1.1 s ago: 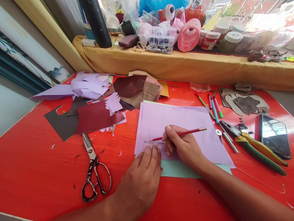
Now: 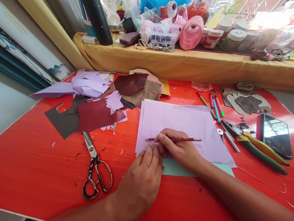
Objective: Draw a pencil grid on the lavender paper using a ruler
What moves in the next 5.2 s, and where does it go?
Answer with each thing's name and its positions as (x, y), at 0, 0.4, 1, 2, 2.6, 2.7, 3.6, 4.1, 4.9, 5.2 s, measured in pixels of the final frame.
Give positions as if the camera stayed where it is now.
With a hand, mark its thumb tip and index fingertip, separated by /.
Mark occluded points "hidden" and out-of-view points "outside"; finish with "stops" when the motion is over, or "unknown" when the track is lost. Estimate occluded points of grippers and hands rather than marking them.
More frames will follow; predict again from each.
red pencil: (174, 139) (173, 139) (173, 139) (173, 140) (175, 139) (174, 139) (175, 140) (179, 140) (182, 136) (194, 138)
left hand: (155, 169)/(160, 152) (154, 170)/(160, 152) (155, 169)/(161, 151) (157, 168)/(161, 151) (156, 168)/(161, 151) (157, 168)/(161, 151) (157, 169)/(161, 151) (159, 165)/(161, 150) stops
right hand: (157, 134)/(159, 147) (157, 135)/(159, 147) (156, 134)/(160, 147) (156, 134)/(160, 148) (158, 133)/(160, 146) (158, 134)/(160, 146) (158, 134)/(159, 145) (162, 133)/(162, 145) (165, 128)/(165, 140) (175, 129)/(173, 142)

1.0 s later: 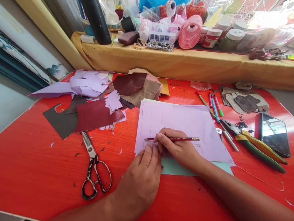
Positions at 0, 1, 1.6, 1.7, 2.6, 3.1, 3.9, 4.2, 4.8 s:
red pencil: (172, 139) (172, 139) (174, 139) (174, 139) (174, 140) (178, 139) (181, 135) (192, 137) (200, 142)
right hand: (155, 133)/(159, 146) (155, 134)/(159, 147) (157, 133)/(159, 145) (157, 133)/(159, 145) (157, 134)/(158, 145) (161, 133)/(161, 145) (164, 127)/(164, 140) (174, 129)/(172, 142) (183, 132)/(179, 146)

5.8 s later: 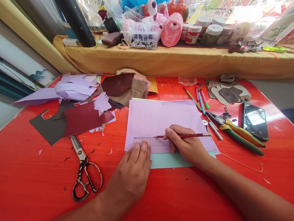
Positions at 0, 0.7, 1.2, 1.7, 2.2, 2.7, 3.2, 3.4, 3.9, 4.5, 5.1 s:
red pencil: (182, 136) (188, 135) (187, 135) (189, 133) (188, 134) (188, 134) (188, 134) (188, 134) (188, 134) (198, 130) (196, 127)
right hand: (165, 128)/(165, 141) (170, 127)/(170, 141) (171, 126)/(170, 140) (172, 126)/(171, 139) (170, 126)/(170, 140) (171, 126)/(170, 140) (171, 126)/(171, 140) (171, 126)/(170, 139) (170, 126)/(170, 140) (182, 118)/(177, 132) (180, 117)/(177, 131)

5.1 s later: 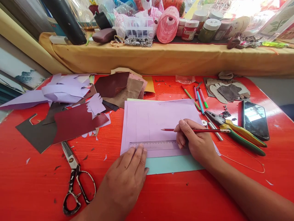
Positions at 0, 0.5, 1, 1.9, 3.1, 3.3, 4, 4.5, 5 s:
red pencil: (195, 130) (194, 130) (193, 131) (190, 132) stops
clear plastic ruler: (158, 146) (157, 155) (158, 155) (158, 156) (157, 151) (157, 149) (156, 146) stops
left hand: (143, 165)/(146, 150) (140, 166)/(144, 157) (141, 165)/(144, 157) (142, 167)/(145, 156) (143, 167)/(146, 153) (143, 165)/(145, 151) (145, 167)/(146, 150) stops
right hand: (179, 120)/(176, 133) (177, 119)/(174, 134) (175, 121)/(173, 135) (173, 122)/(171, 135) stops

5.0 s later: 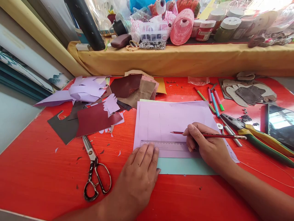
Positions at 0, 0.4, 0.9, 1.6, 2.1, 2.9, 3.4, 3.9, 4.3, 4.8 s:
red pencil: (207, 135) (208, 135) (208, 135) (208, 135) (207, 135) (207, 135) (208, 134) (201, 139) (178, 136) (175, 135)
right hand: (187, 124)/(184, 137) (188, 123)/(185, 138) (188, 123)/(184, 137) (187, 124)/(185, 137) (187, 123)/(184, 138) (187, 123)/(184, 137) (187, 123)/(184, 137) (182, 128)/(179, 143) (158, 129)/(161, 144) (156, 128)/(160, 143)

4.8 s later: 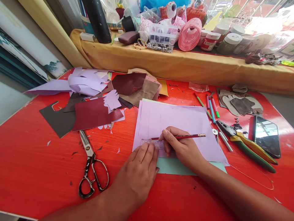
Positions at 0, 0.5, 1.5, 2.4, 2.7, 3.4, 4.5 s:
red pencil: (177, 137) (176, 138) (183, 141) (196, 144) (197, 143) (206, 130) (205, 131)
clear plastic ruler: (165, 146) (165, 146) (168, 146) (170, 146) (169, 146) (169, 151) (169, 151)
right hand: (161, 129)/(161, 143) (159, 130)/(160, 143) (165, 133)/(166, 146) (177, 133)/(177, 147) (179, 133)/(177, 146) (193, 120)/(188, 130) (188, 121)/(184, 133)

